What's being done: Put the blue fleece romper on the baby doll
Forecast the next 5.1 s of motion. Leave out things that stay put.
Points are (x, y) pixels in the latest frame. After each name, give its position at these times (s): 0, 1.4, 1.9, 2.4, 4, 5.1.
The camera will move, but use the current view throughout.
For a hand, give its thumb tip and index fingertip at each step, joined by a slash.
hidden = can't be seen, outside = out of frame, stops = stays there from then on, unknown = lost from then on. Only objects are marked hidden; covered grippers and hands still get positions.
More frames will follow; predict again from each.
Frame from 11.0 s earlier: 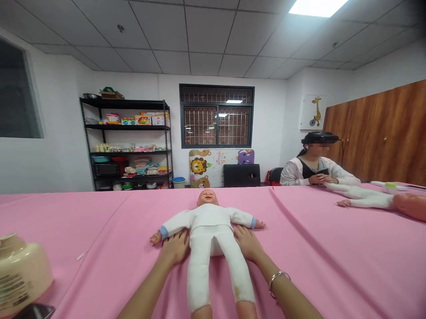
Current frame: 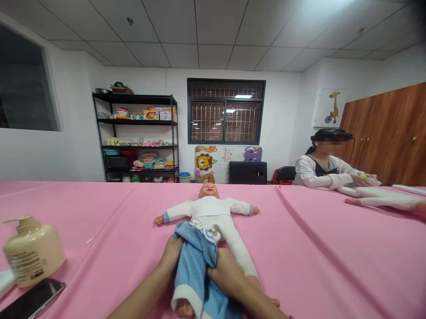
blue fleece romper: (198, 264) (204, 265) (202, 268) (209, 251) (213, 278) (202, 274)
left hand: (190, 230)/(194, 230) (192, 235)/(181, 250) unknown
right hand: (207, 268)/(198, 266) (210, 251)/(207, 237) (206, 258)/(201, 240) (232, 221)/(229, 213) (229, 226)/(228, 210) (210, 259)/(200, 246)

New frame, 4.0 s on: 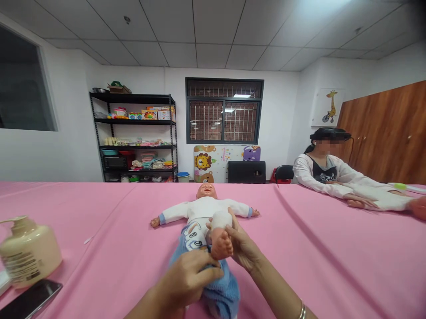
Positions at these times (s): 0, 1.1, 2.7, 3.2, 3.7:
blue fleece romper: (210, 276) (199, 273) (210, 255) (212, 262) (209, 257)
left hand: (210, 270)/(225, 275) (195, 242)/(202, 230) (211, 223)/(209, 223) (211, 233)/(212, 228) (201, 233)/(197, 227)
right hand: (227, 225)/(226, 209) (207, 258)/(198, 245) unknown

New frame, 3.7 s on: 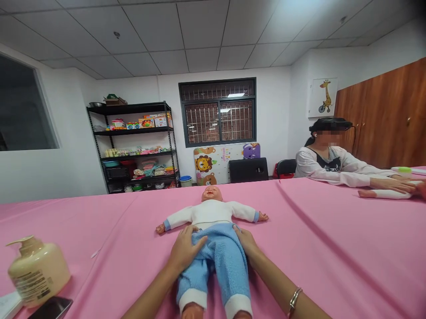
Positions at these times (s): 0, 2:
left hand: (205, 236)/(201, 231) (191, 250)/(193, 255)
right hand: (231, 225)/(227, 234) (233, 231)/(232, 223)

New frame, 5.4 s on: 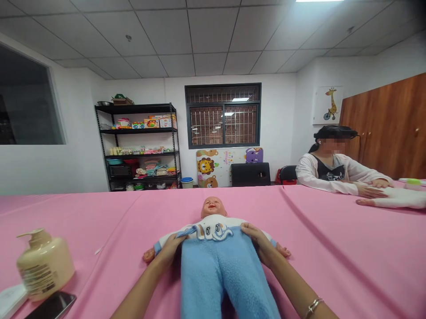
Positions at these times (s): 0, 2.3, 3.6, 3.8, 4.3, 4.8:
baby doll in white top: (216, 230) (216, 230) (216, 230) (216, 230) (216, 239) (214, 238)
blue fleece romper: (221, 268) (226, 268) (224, 272) (227, 273) (225, 280) (223, 288)
right hand: (245, 223)/(242, 221) (248, 222)/(246, 222) (238, 238)/(247, 245) (243, 225)/(243, 213) (155, 252)/(155, 243) (172, 218)/(174, 206)

